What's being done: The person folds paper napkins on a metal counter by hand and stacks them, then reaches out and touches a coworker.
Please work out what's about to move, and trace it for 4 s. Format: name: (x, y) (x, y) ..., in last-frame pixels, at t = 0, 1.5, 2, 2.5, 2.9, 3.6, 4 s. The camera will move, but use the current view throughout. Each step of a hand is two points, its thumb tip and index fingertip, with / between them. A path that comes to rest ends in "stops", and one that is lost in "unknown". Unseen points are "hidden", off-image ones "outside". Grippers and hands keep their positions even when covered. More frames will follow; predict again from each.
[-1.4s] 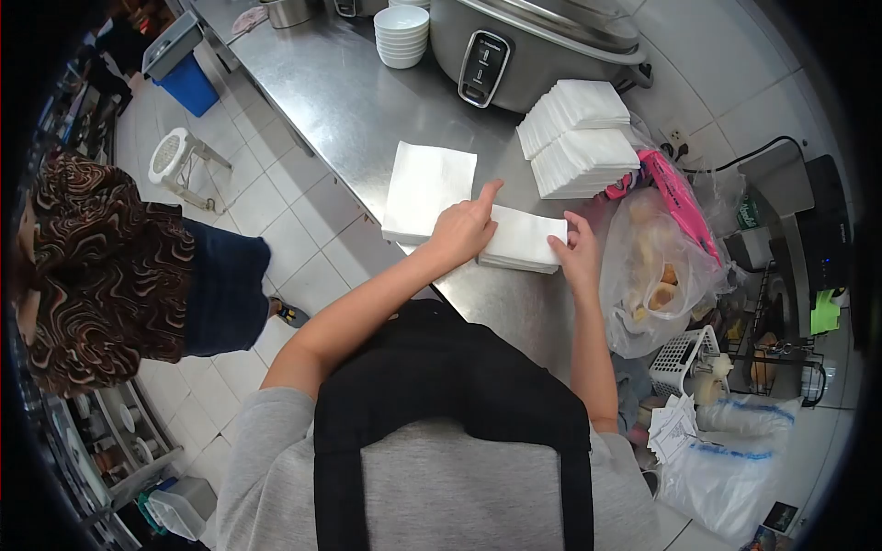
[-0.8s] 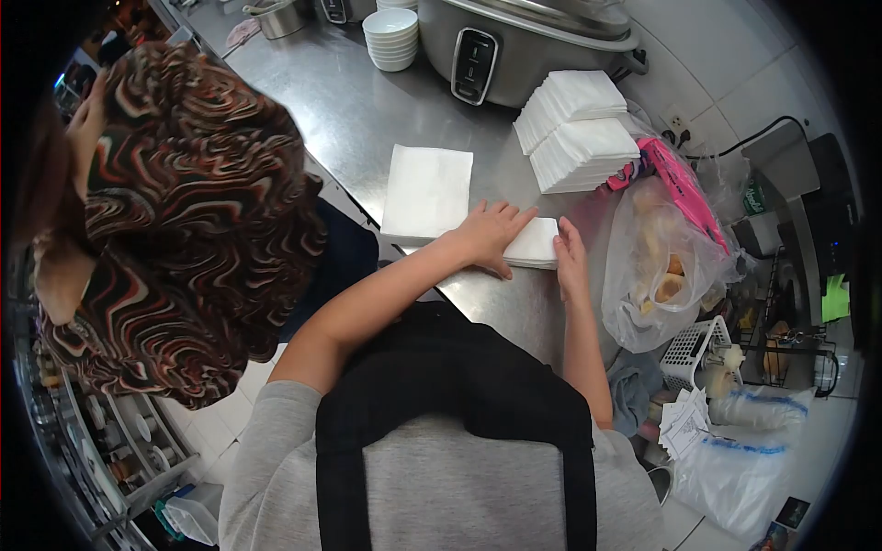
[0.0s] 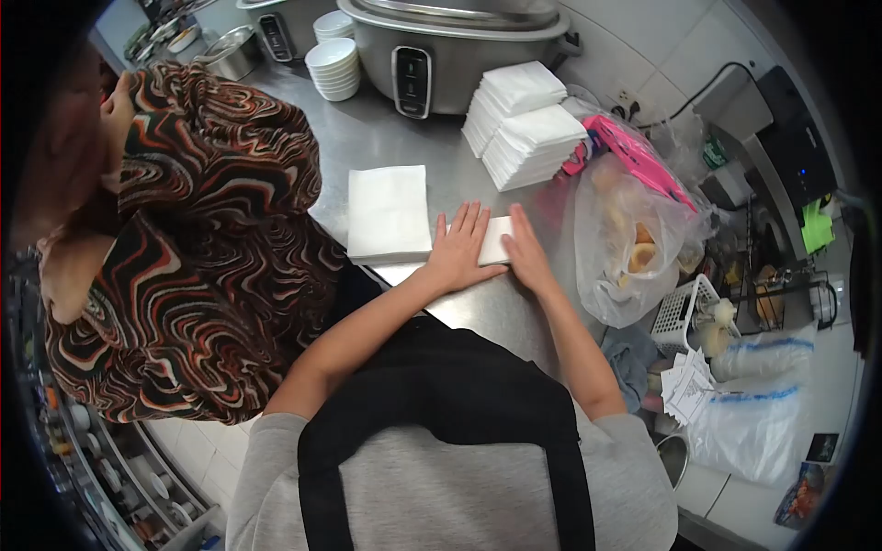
white paper napkin: (489, 240) (518, 246) stops
white paper napkin: (387, 209) (384, 203) (386, 203) (425, 199) (425, 208) (425, 201) (427, 199)
left hand: (497, 265)/(482, 206) (380, 245)/(374, 234) (383, 245)/(382, 227) (425, 231)/(423, 222) (425, 256)/(421, 239) (401, 203)/(384, 176) (402, 203)/(387, 171)
right hand: (501, 234)/(509, 205) (422, 235)/(417, 228) (432, 217)/(425, 203) (487, 241)/(491, 203) (460, 249)/(453, 233) (452, 186)/(458, 189) (453, 191)/(463, 177)

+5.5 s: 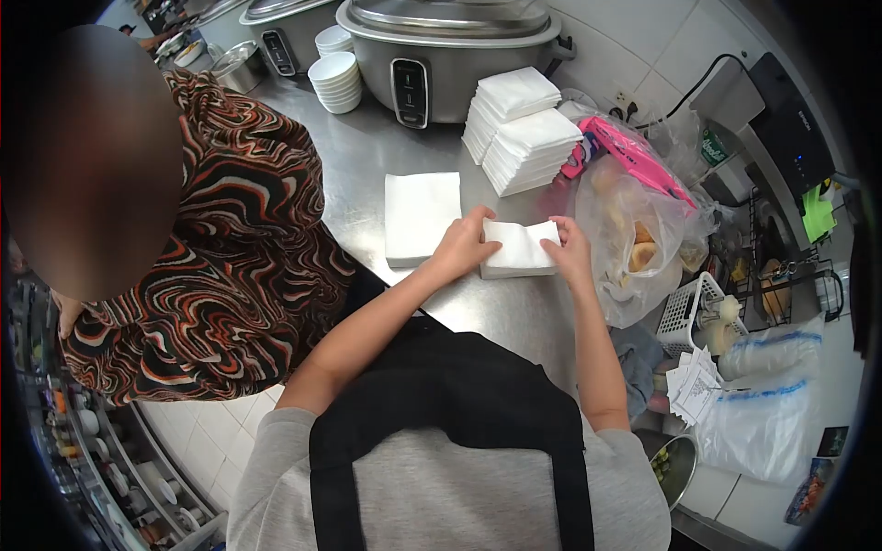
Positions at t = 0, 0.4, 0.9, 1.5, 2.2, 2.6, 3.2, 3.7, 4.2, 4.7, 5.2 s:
left hand: (495, 240)/(489, 215) (512, 264)/(510, 211) (498, 275)/(511, 221) (526, 257)/(524, 221) (525, 231)/(513, 193) (494, 217)/(480, 214) (422, 284)/(414, 236) (238, 323)/(125, 333) (190, 295)/(94, 309) (148, 280)/(86, 300) (106, 258)/(88, 280)
right hand: (542, 237)/(549, 216) (539, 242)/(553, 210) (537, 281)/(526, 219) (529, 240)/(528, 219) (553, 225)/(558, 207) (565, 218)/(560, 214) (419, 240)/(416, 207) (249, 232)/(258, 139) (232, 247)/(235, 190) (194, 251)/(190, 203) (153, 268)/(146, 233)

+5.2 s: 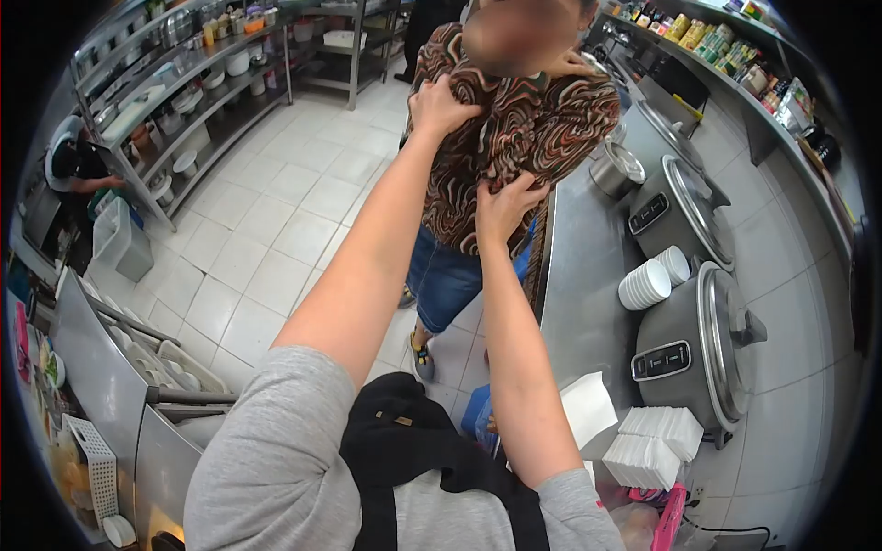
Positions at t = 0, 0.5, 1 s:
left hand: (478, 108)/(446, 81) (494, 107)/(468, 77) (477, 193)/(451, 158)
right hand: (485, 176)/(524, 168) (489, 190)/(528, 182) (406, 335)/(409, 318)

